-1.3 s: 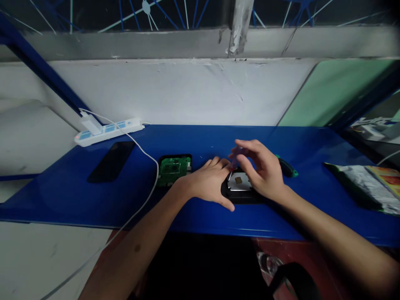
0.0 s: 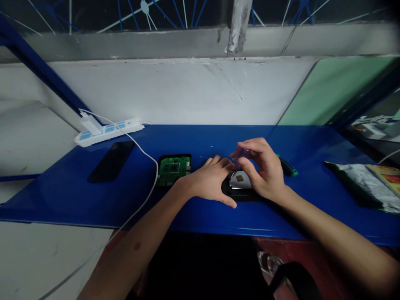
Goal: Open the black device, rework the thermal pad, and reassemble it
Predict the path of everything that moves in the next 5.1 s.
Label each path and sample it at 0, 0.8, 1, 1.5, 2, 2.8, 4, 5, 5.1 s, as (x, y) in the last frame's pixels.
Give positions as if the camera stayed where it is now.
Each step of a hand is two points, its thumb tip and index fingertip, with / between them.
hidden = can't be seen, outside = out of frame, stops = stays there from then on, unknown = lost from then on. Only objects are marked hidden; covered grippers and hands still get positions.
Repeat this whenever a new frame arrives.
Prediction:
right hand: (240, 161)/(238, 145) (246, 158)/(238, 139) (247, 155)/(239, 139) (246, 156)/(239, 141) (242, 158)/(238, 143) (240, 161)/(239, 145) stops

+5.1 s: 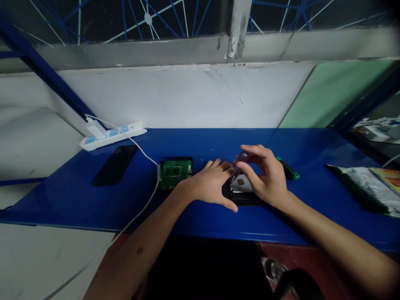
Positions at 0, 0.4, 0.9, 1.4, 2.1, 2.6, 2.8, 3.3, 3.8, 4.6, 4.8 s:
small screwdriver with clear purple handle: (238, 167) (236, 166) (237, 164) (248, 158) (276, 132) (291, 126) hidden hidden hidden (260, 143) (258, 141)
black cover with metal plate and thermal pad: (242, 188) (241, 188) (240, 188) (241, 187) (242, 187) (265, 193) (275, 191) stops
green circuit board: (176, 172) (176, 172) (176, 172) (176, 172) (176, 172) (176, 172) (176, 172) (177, 176) (187, 194) (233, 189) (233, 189)
black plastic case tray: (176, 174) (176, 174) (176, 174) (176, 174) (176, 174) (176, 174) (176, 174) (178, 179) (188, 197) (233, 192) (233, 191)
left hand: (238, 215)/(241, 173) (238, 215)/(242, 171) (237, 215)/(239, 174) (236, 213)/(238, 174) (237, 215)/(239, 173) (258, 222)/(260, 173) (271, 220)/(268, 169) (180, 204)/(182, 157) (178, 222)/(185, 169) (231, 213)/(228, 164) (231, 214)/(229, 165)
right hand: (239, 166)/(240, 147) (241, 164)/(236, 147) (233, 166)/(236, 152) (241, 162)/(246, 147) (269, 135)/(267, 131) (282, 132)/(280, 124) (280, 133)/(279, 126) (261, 140)/(257, 137) (259, 143)/(255, 140) (258, 145)/(254, 138) (256, 145)/(256, 134)

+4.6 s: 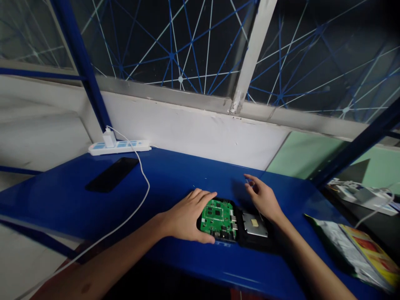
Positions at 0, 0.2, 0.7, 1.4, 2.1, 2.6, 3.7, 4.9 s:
small screwdriver with clear purple handle: (248, 181) (246, 179) (237, 188) (239, 190) (239, 190) (239, 190) (239, 190) hidden
green circuit board: (218, 218) (218, 218) (218, 218) (217, 217) (219, 217) (219, 216) (223, 198) (224, 194)
left hand: (212, 246)/(218, 195) (212, 248)/(219, 196) (213, 246)/(219, 197) (210, 247)/(215, 195) (210, 247)/(213, 195) (209, 246)/(212, 193) (213, 218)/(223, 176) (212, 217)/(216, 175)
right hand: (246, 183)/(244, 175) (245, 182)/(246, 172) (238, 189)/(236, 184) (229, 235)/(233, 212) (232, 256)/(234, 218) (242, 231)/(232, 213) (241, 211)/(237, 186) (227, 223)/(236, 180)

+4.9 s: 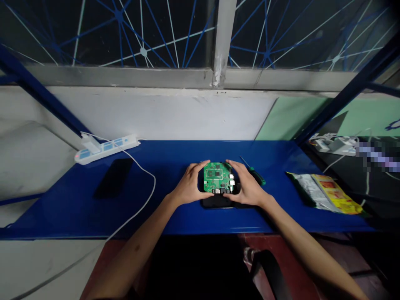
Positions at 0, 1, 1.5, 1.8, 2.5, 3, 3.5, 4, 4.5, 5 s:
green circuit board: (218, 178) (220, 178) (219, 178) (219, 177) (217, 169) (215, 171) (219, 169) stops
left hand: (211, 194)/(209, 162) (213, 197)/(210, 163) (213, 197)/(210, 163) (215, 198)/(214, 161) (224, 192)/(211, 147) (221, 194)/(209, 151) (212, 186)/(210, 154) (213, 186)/(212, 156) stops
right hand: (224, 196)/(227, 162) (226, 197)/(229, 161) (226, 197)/(231, 160) (225, 195)/(231, 159) (217, 197)/(228, 149) (220, 195)/(229, 152) stops

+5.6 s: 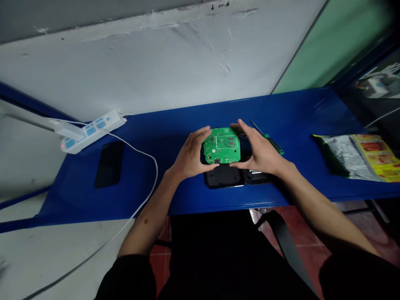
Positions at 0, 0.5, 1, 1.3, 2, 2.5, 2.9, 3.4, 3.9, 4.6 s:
left hand: (217, 163)/(213, 131) (218, 165)/(214, 131) (223, 165)/(233, 128) (227, 171)/(222, 122) (224, 167)/(207, 125) (220, 164)/(212, 129) (218, 166)/(214, 129) (219, 168)/(215, 132) unknown
right hand: (231, 168)/(239, 118) (232, 169)/(239, 118) (232, 172)/(241, 119) (231, 180)/(240, 119) (228, 171)/(238, 120) (228, 169)/(236, 121) (229, 169)/(234, 124) (228, 171)/(231, 127) stops

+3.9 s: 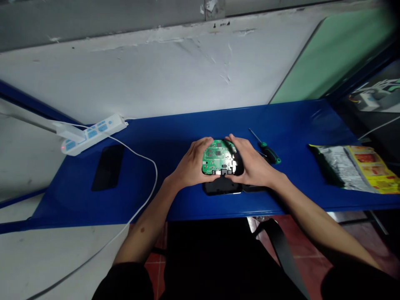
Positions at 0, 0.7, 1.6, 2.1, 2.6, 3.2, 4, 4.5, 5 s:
black cover with metal plate and thermal pad: (255, 187) (255, 187) (255, 187) (255, 187) (255, 187) (255, 187) (255, 187) (246, 179) (252, 177)
green circuit board: (219, 157) (219, 157) (220, 163) (222, 170) (222, 175) (220, 178) stops
right hand: (226, 178)/(230, 135) (226, 179)/(229, 135) (239, 172)/(228, 142) (242, 179)/(238, 144) (242, 183)/(235, 151) (240, 185)/(230, 154) (238, 184)/(228, 162) (239, 184)/(234, 163) (249, 184)/(245, 158)

